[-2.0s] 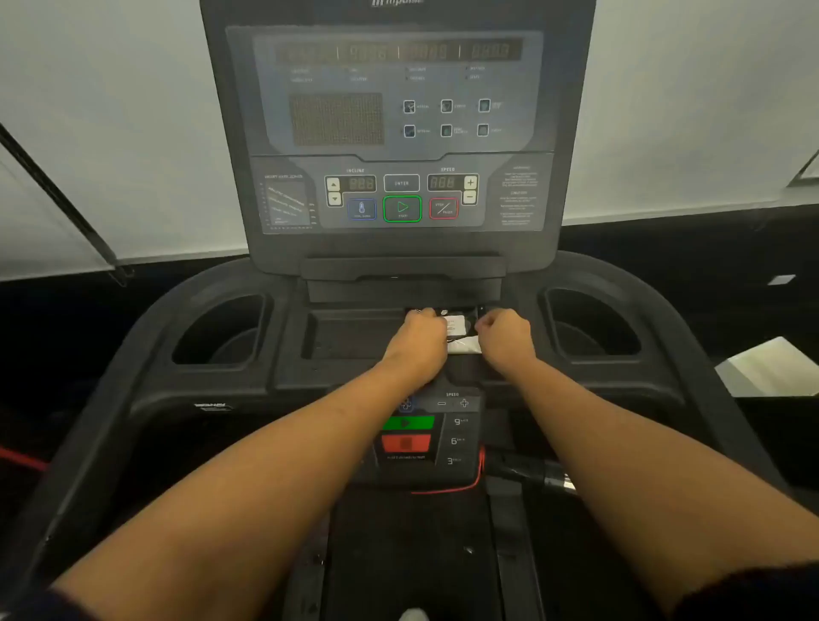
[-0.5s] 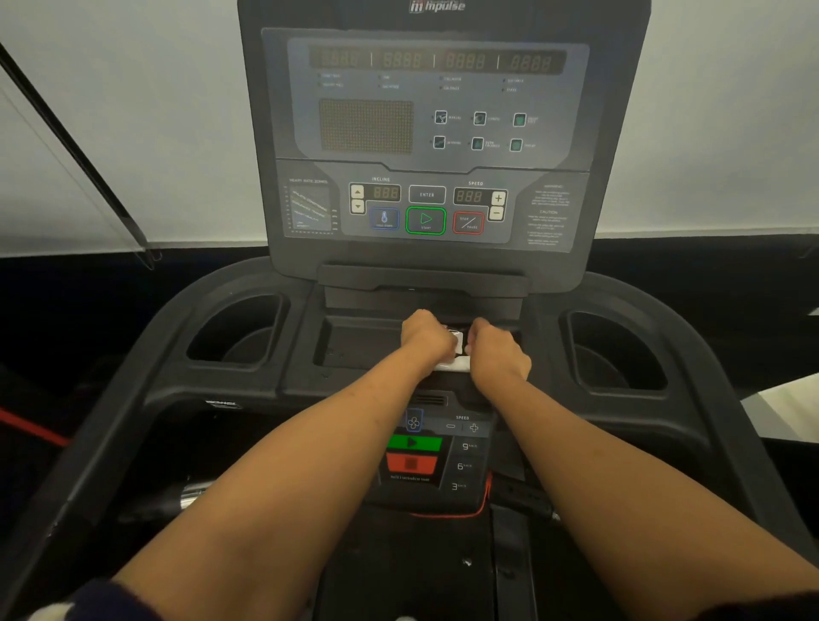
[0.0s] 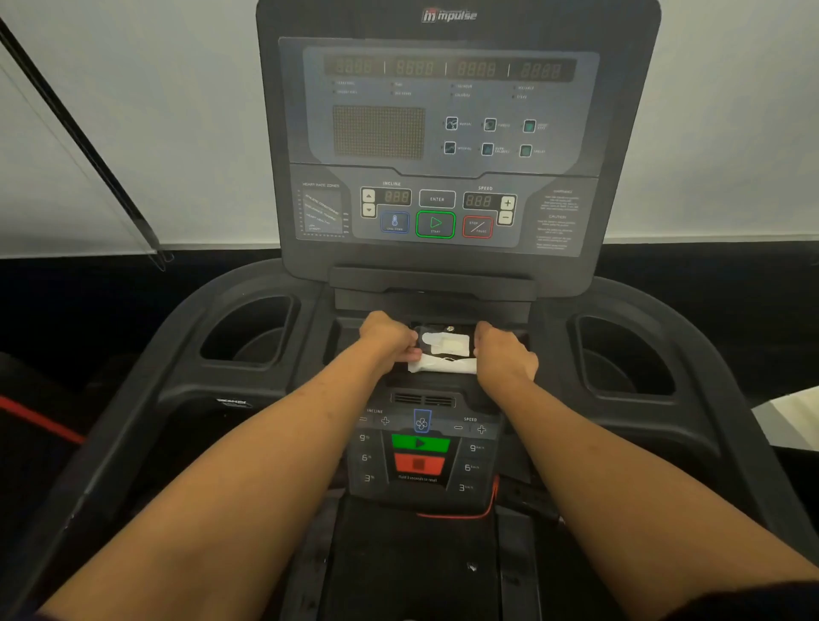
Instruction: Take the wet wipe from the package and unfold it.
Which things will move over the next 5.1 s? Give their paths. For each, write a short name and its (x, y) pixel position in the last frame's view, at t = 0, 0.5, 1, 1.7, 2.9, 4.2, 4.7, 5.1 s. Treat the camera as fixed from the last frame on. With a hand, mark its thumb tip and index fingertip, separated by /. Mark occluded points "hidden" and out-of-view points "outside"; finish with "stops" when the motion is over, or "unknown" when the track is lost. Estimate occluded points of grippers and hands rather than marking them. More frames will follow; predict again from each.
white wet wipe: (449, 343) (438, 345) (438, 346) (440, 344) (467, 346) (468, 315) (435, 325) (436, 344)
black and white wet wipe package: (444, 351) (436, 352) (434, 354) (440, 354) (476, 360) (463, 358) stops
left hand: (411, 342)/(406, 341) (413, 341)/(411, 347) (417, 354)/(411, 353) (416, 340)/(421, 327) (462, 351)/(463, 330) (469, 312)/(460, 296) (411, 302)/(422, 305) (420, 326)/(424, 337)
right hand: (489, 355)/(480, 343) (460, 340)/(451, 338) (467, 345)/(459, 340) (457, 343)/(455, 332) (468, 333)/(469, 338) (469, 271)/(475, 276) (438, 342)/(435, 334) (465, 305)/(458, 310)

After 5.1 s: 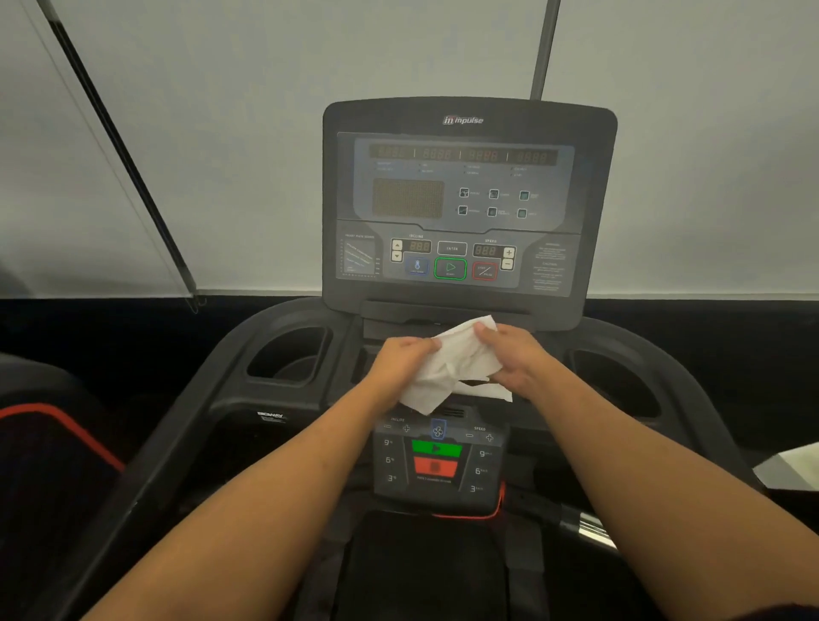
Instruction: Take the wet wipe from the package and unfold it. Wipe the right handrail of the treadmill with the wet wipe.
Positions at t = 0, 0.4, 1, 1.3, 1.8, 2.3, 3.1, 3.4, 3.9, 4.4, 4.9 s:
white wet wipe: (450, 362) (430, 397) (428, 433) (433, 431) (429, 403) (512, 464) outside outside outside outside outside
left hand: (438, 346)/(441, 356) (427, 360)/(437, 370) (417, 380)/(420, 394) (410, 365)/(418, 392) (424, 377)/(421, 375) (477, 408)/(515, 431) outside outside outside outside outside
right hand: (475, 330)/(469, 335) (472, 336)/(482, 340) (425, 421)/(442, 427) (425, 415)/(449, 427) (487, 377)/(481, 376) (507, 451)/(513, 435) outside outside outside outside outside

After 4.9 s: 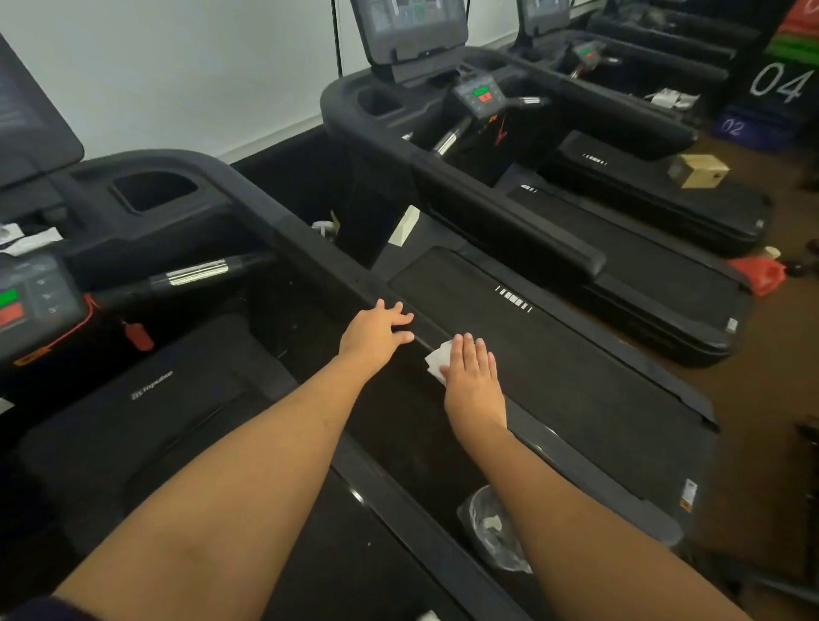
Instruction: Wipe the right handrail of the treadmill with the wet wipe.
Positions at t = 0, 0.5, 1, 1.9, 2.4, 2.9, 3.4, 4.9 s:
white wet wipe: (443, 362) (456, 344) (456, 346) (450, 354) (451, 349) (452, 353) (459, 358) (447, 334)
left hand: (407, 334)/(408, 309) (406, 336)/(407, 309) (404, 331)/(404, 307) (393, 321)/(362, 296) (391, 319)/(381, 319) (394, 308)/(383, 313) (398, 316)/(375, 316) (397, 314)/(369, 316)
right hand: (448, 365)/(463, 334) (471, 360)/(466, 336) (475, 361)/(469, 341) (473, 365)/(464, 326) (469, 359)/(461, 332) (468, 362)/(461, 332) (475, 365)/(469, 339) (470, 356)/(458, 334)

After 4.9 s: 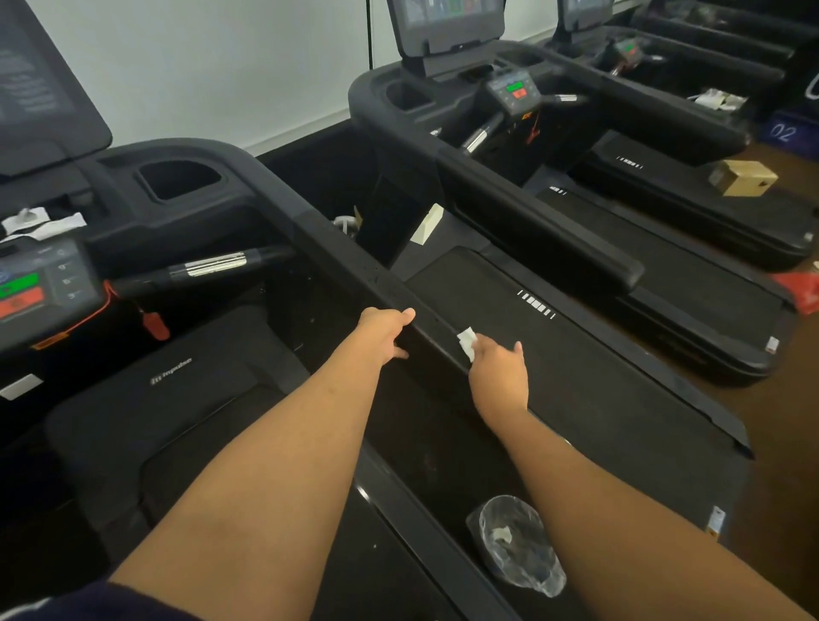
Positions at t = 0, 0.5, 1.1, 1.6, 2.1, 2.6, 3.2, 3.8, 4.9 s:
white wet wipe: (468, 342) (454, 338) (441, 338) (435, 337) (433, 330) (423, 324) (431, 326) (427, 328) (411, 316)
right hand: (492, 367)/(480, 343) (479, 359)/(467, 338) (460, 354)/(446, 312) (459, 356)/(442, 315) (459, 350)/(448, 312) (448, 343)/(437, 299) (449, 349)/(443, 307) (447, 343)/(432, 304) (409, 344)/(416, 296)

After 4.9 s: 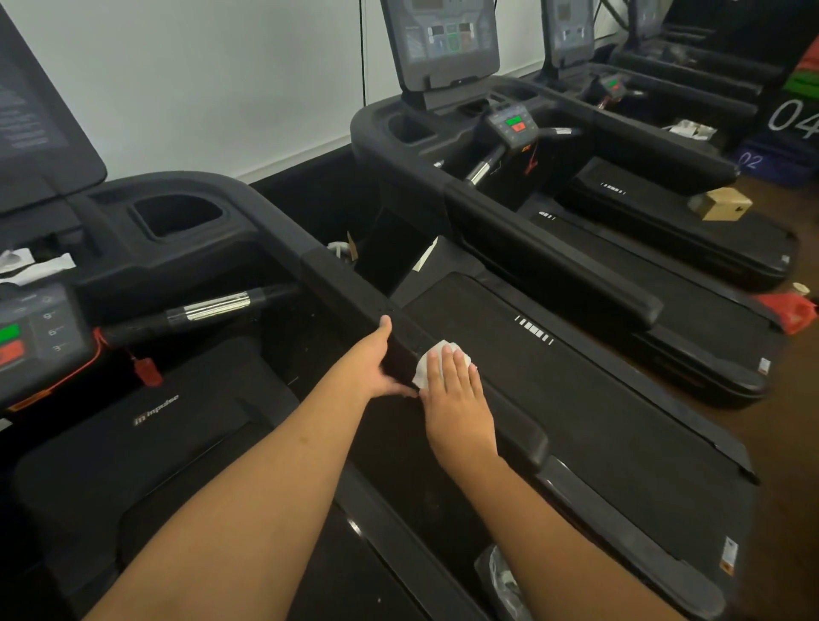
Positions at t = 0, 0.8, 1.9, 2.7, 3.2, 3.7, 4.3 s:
white wet wipe: (435, 365) (435, 361) (426, 352) (413, 346) (416, 350) (411, 334) (397, 328)
left hand: (393, 319)/(385, 348) (397, 315)/(382, 344) (326, 269)/(331, 310) (338, 280)/(328, 302) (370, 308)/(351, 317) (377, 317)/(370, 328) (377, 319)/(361, 323)
right hand: (433, 395)/(441, 344) (445, 388)/(437, 336) (434, 366)/(439, 320) (434, 364)/(426, 315) (435, 366)/(426, 320) (433, 338)/(425, 323) (414, 327)/(408, 324)

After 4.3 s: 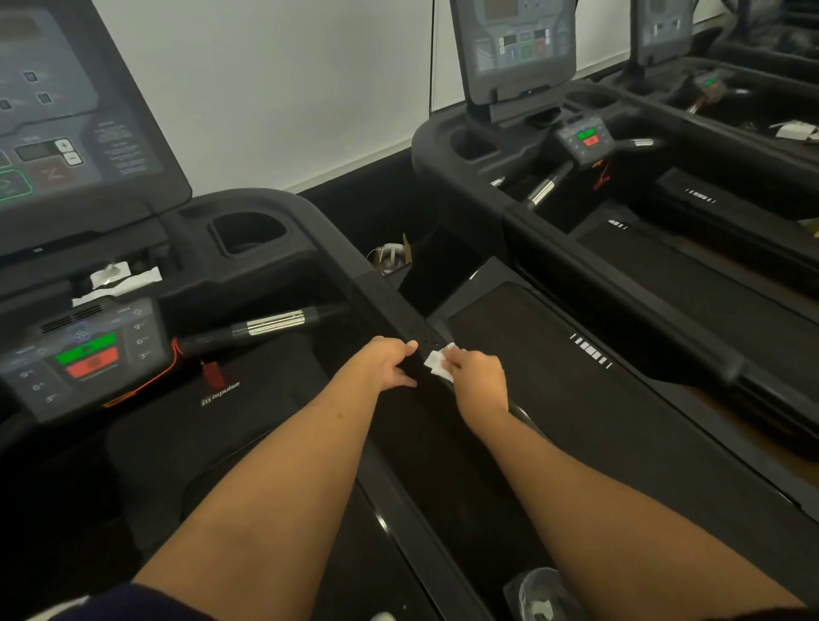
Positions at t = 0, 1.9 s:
white wet wipe: (440, 362) (423, 359)
right hand: (457, 363)/(451, 359) (414, 374)/(424, 360)

